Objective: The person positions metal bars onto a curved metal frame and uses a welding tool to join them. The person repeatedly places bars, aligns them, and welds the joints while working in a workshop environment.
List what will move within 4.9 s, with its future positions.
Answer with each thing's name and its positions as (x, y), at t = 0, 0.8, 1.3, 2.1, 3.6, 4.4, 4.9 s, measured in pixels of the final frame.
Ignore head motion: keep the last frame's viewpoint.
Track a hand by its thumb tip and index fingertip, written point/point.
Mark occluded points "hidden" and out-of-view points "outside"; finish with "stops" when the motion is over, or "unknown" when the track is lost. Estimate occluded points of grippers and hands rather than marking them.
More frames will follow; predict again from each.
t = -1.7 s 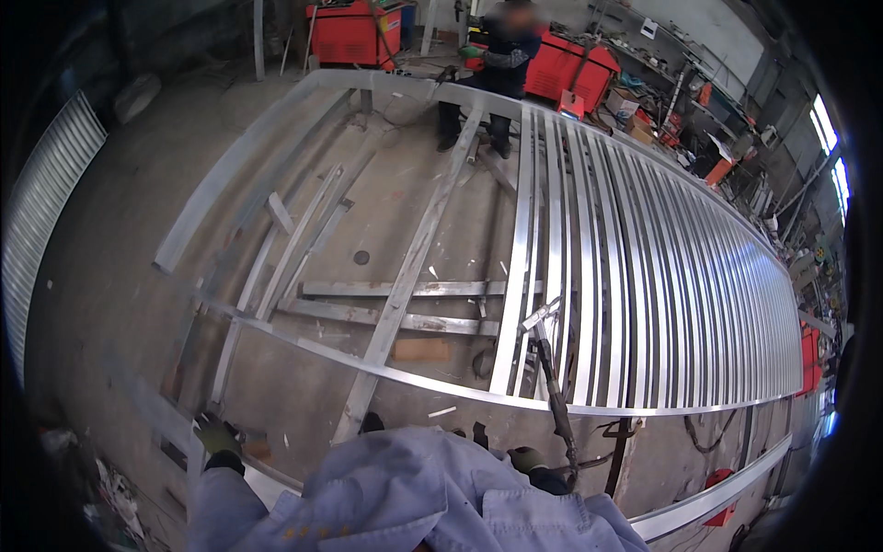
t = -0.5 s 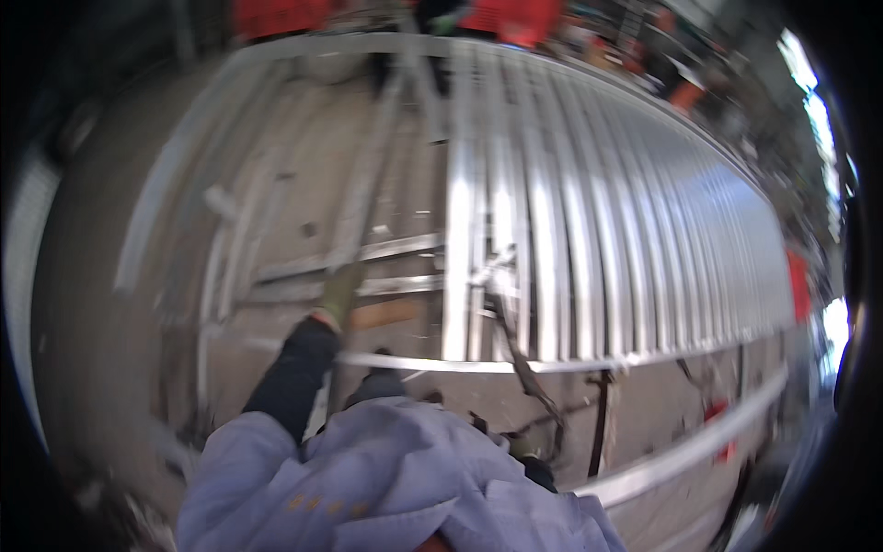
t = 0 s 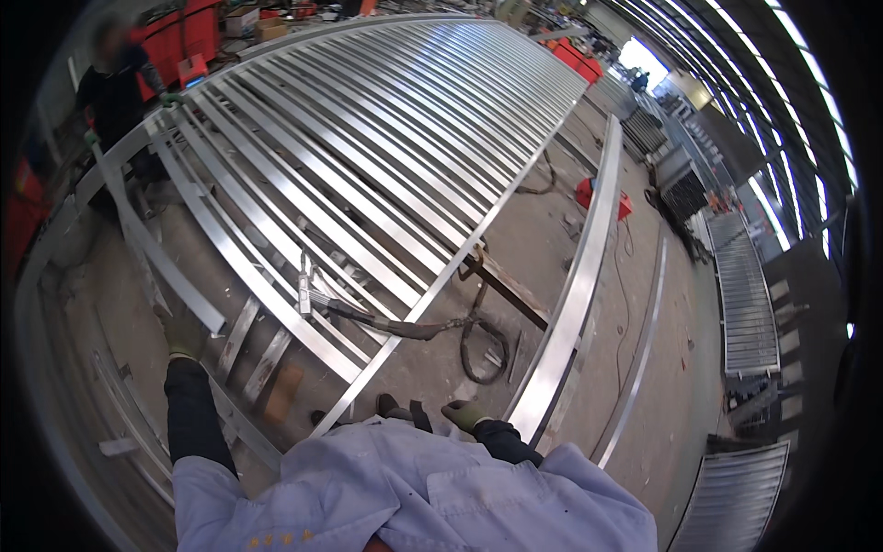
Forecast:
narrow metal bar: (139, 235) (185, 262) (236, 331) (296, 365) (311, 375) stops
left hand: (175, 307)/(186, 288) (253, 343)/(253, 339) (290, 369)/(299, 377) (336, 377)/(346, 388) (349, 395)/(350, 401) stops
right hand: (439, 410)/(445, 408) (418, 373)/(422, 368) (357, 362)/(354, 355) (359, 358)/(353, 349) (312, 357)/(302, 352) (315, 364)/(306, 358) (315, 365)/(308, 360)

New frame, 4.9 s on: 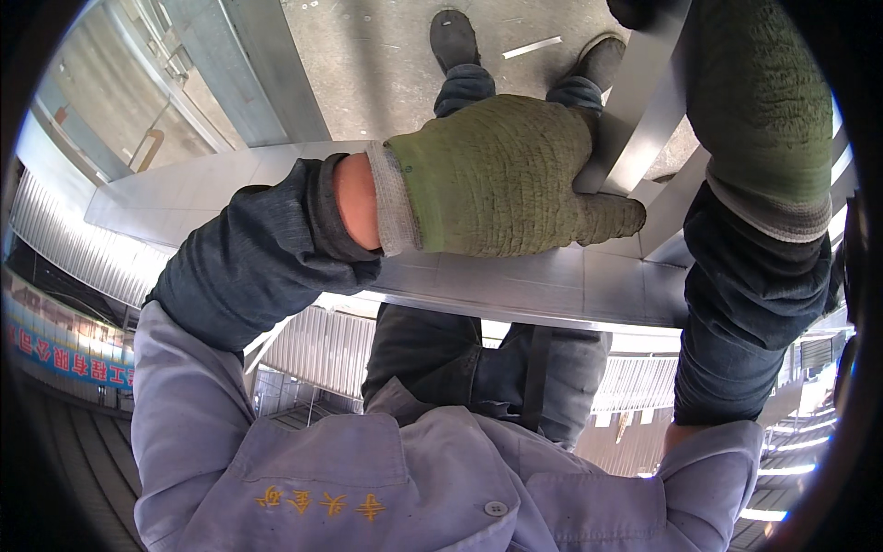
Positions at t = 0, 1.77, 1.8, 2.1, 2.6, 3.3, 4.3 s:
narrow metal bar: (647, 94) (654, 154) (652, 153) (642, 150) (647, 159) (649, 158) (656, 96)

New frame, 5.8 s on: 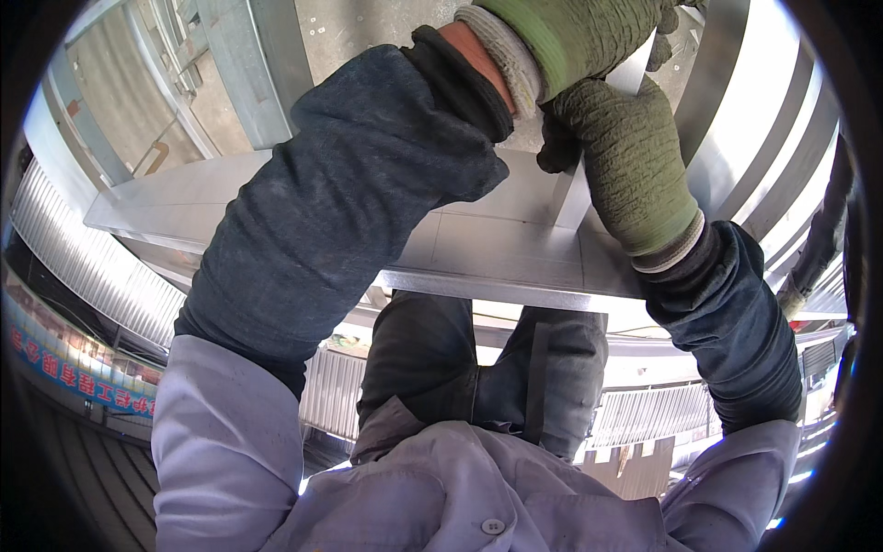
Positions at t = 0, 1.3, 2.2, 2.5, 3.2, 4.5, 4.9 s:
narrow metal bar: (625, 76) (678, 117) (644, 77) (644, 73) (637, 77) (636, 22) (636, 23)
handheld welding gun: (833, 200) (833, 200) (833, 200) (833, 200) hidden (741, 270) (733, 246)
left hand: outside outside/(683, 12) outside outside outside outside outside/(648, 0)

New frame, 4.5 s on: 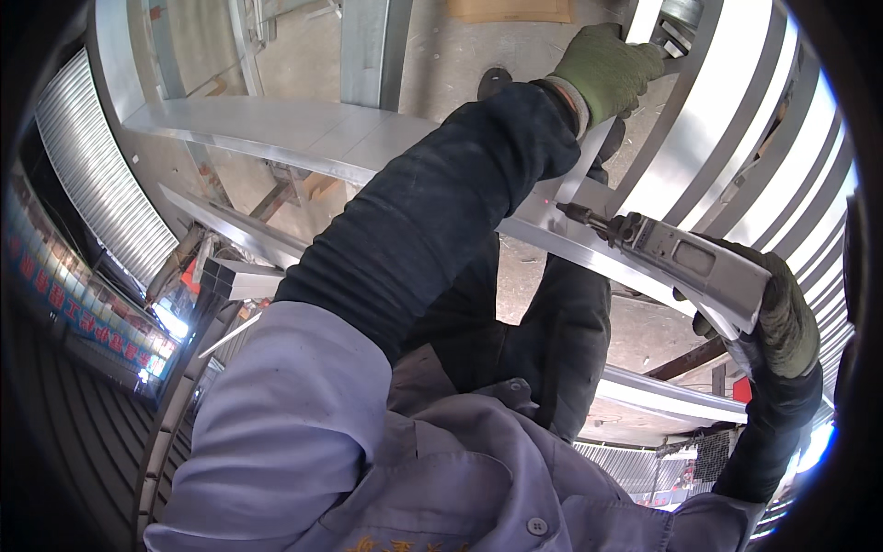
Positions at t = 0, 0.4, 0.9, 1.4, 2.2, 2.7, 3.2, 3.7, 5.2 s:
handheld welding gun: (690, 262) (687, 249) (682, 246) (681, 244) (690, 243) (693, 243) (753, 281) (839, 185) (810, 179)
left hand: (662, 67)/(651, 70) (660, 69)/(650, 72) (665, 65)/(653, 68) (666, 58)/(652, 68) (426, 103)/(404, 98) (425, 102)/(402, 101) (419, 101)/(399, 104) (425, 102)/(405, 104) (298, 242)/(311, 240)
right hand: (777, 293)/(709, 249) (758, 276)/(703, 245) (766, 250)/(694, 246) (759, 254)/(698, 245) (744, 251)/(696, 254) (744, 252)/(694, 258) (813, 336)/(757, 248) (810, 212)/(830, 179) (608, 268)/(650, 239)

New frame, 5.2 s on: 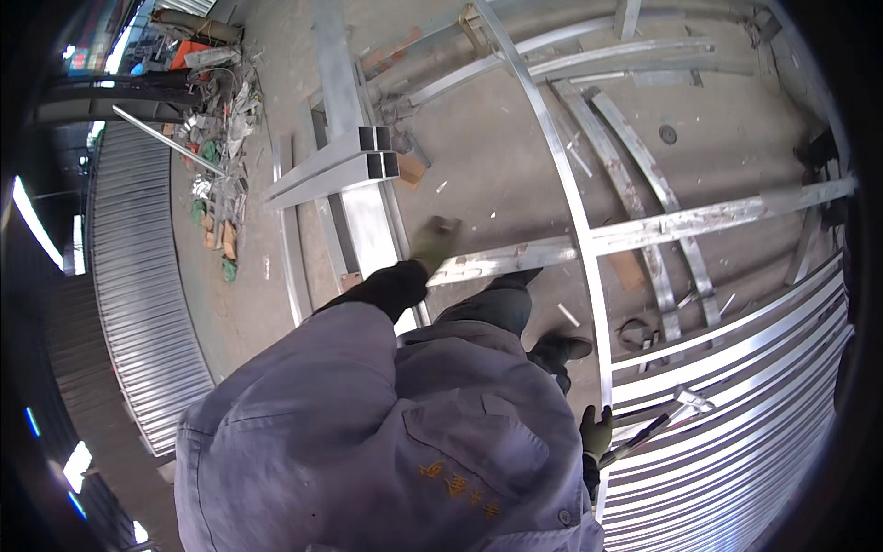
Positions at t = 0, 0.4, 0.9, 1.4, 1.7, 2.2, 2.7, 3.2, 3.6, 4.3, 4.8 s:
wide square metal tube: (328, 182) (328, 182) (309, 187) (303, 206) (293, 216) (297, 209) (306, 209) (334, 198) (397, 146) (754, 261) (788, 344)
left hand: (433, 223)/(426, 227) (366, 163)/(339, 164) (352, 172)/(344, 180) (349, 208)/(338, 212) (336, 219)/(329, 209) (275, 211)/(282, 187) (262, 213)/(285, 198) (302, 180)/(324, 169) (412, 142)/(437, 138) (701, 363)/(695, 345) (748, 361)/(740, 353)
right hand: (583, 400)/(598, 401) (581, 387)/(596, 390) (590, 384)/(603, 384) (462, 280)/(477, 210) (358, 304)/(355, 192) (331, 265)/(347, 194) (338, 283)/(330, 228) (503, 254)/(526, 200) (566, 372)/(608, 318) (520, 463)/(543, 458) (581, 464)/(589, 455)

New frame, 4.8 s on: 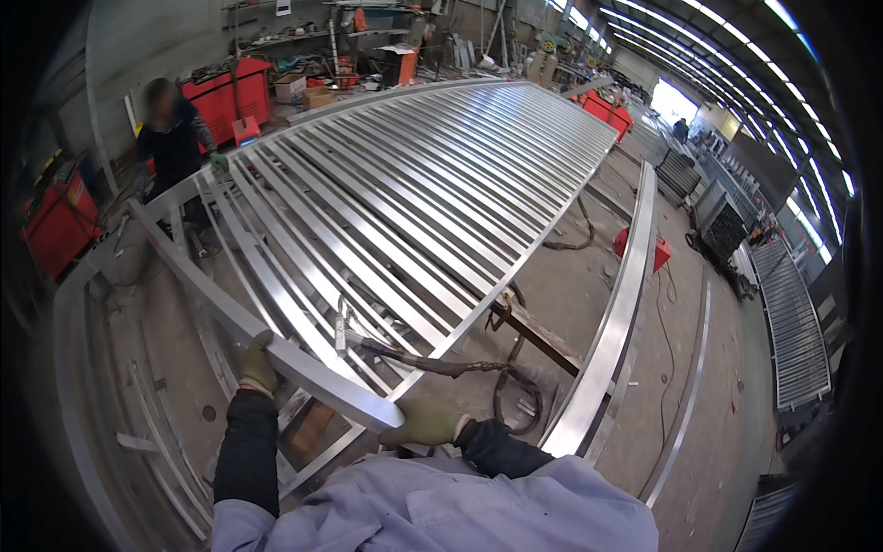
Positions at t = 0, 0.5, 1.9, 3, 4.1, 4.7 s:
wide square metal tube: (228, 310) (254, 291) (303, 405) (330, 407) stops
left hand: (262, 332)/(271, 333) (269, 336)/(286, 337) (322, 428)/(325, 422) (343, 423)/(348, 427) stops
right hand: (384, 438)/(394, 418) (352, 406)/(369, 391) (344, 409)/(351, 397) (336, 403)/(332, 403) (335, 403)/(336, 401) (345, 403)/(332, 404)

